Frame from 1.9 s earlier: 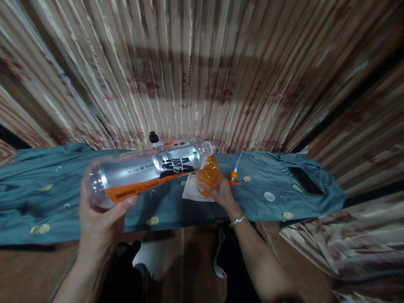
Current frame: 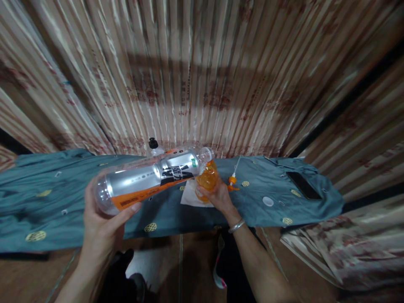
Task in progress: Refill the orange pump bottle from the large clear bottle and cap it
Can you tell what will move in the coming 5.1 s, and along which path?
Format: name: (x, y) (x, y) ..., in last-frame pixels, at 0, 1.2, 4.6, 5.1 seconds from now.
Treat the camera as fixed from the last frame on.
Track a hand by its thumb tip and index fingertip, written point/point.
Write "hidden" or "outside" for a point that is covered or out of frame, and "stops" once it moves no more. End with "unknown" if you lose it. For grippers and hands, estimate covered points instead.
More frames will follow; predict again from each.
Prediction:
large clear bottle with orange label: (151, 178) (162, 187) (128, 181) (128, 181)
left hand: (146, 201)/(109, 171) (152, 212)/(129, 189) unknown

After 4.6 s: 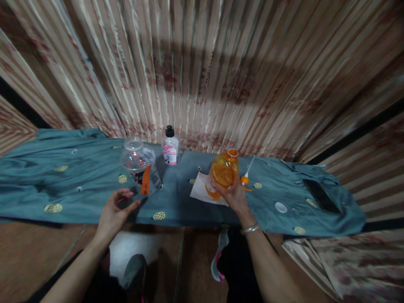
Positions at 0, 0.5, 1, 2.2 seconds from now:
orange pump head with tube: (245, 179) (245, 179) (245, 179) (258, 174)
right hand: (211, 182)/(225, 168) (210, 177)/(222, 162) (206, 181)/(219, 162) (260, 175)/(251, 165)

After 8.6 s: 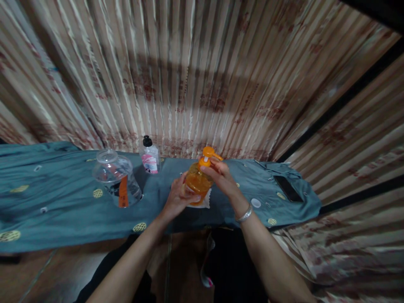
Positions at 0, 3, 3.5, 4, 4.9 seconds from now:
orange bottle: (198, 182) (183, 175) (183, 180) (187, 178) (183, 177)
orange pump head with tube: (207, 157) (191, 153) (185, 156) (191, 154) (189, 151)
white tissue: (203, 201) (191, 169) hidden hidden hidden
left hand: (199, 196)/(188, 174) (193, 186)/(181, 174) (191, 186)/(179, 175) (193, 187)/(177, 169) (182, 196)/(174, 172)
right hand: (197, 166)/(194, 165) (192, 186)/(190, 166) unknown

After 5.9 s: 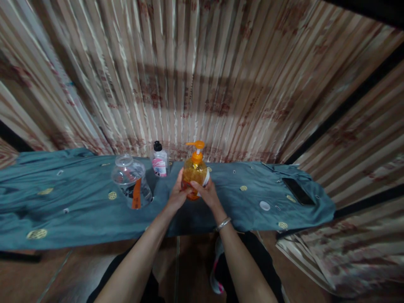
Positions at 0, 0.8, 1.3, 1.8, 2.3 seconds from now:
white tissue: (207, 178) (208, 170) (202, 190) (203, 189) (204, 188)
left hand: (190, 186)/(184, 166) (192, 189)/(186, 175) (195, 188)/(186, 175) (192, 202)/(189, 181) (189, 198)/(187, 181)
right hand: (191, 180)/(195, 173) (203, 166)/(200, 161) (206, 180)/(200, 175) unknown

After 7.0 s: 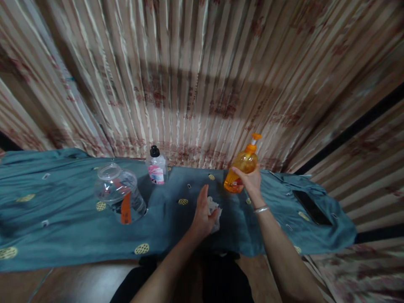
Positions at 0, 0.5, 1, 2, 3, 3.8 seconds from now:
orange pump head with tube: (254, 142) (260, 150) stops
white tissue: (214, 214) (214, 214) (214, 214) (193, 219) (179, 230) (179, 230)
small pink-labelled bottle with black pump: (157, 168) (157, 168) (157, 168) (157, 168) (174, 201) (194, 268)
left hand: (216, 209)/(208, 186) (213, 214)/(206, 190) (191, 215)/(181, 192) (175, 227)/(169, 202) (180, 224)/(160, 193) (200, 276)/(200, 228)
right hand: (232, 167)/(248, 161) (234, 171)/(253, 163) (217, 191)/(233, 180) (199, 200)/(194, 200) (168, 195)/(181, 187) (204, 204)/(193, 198)

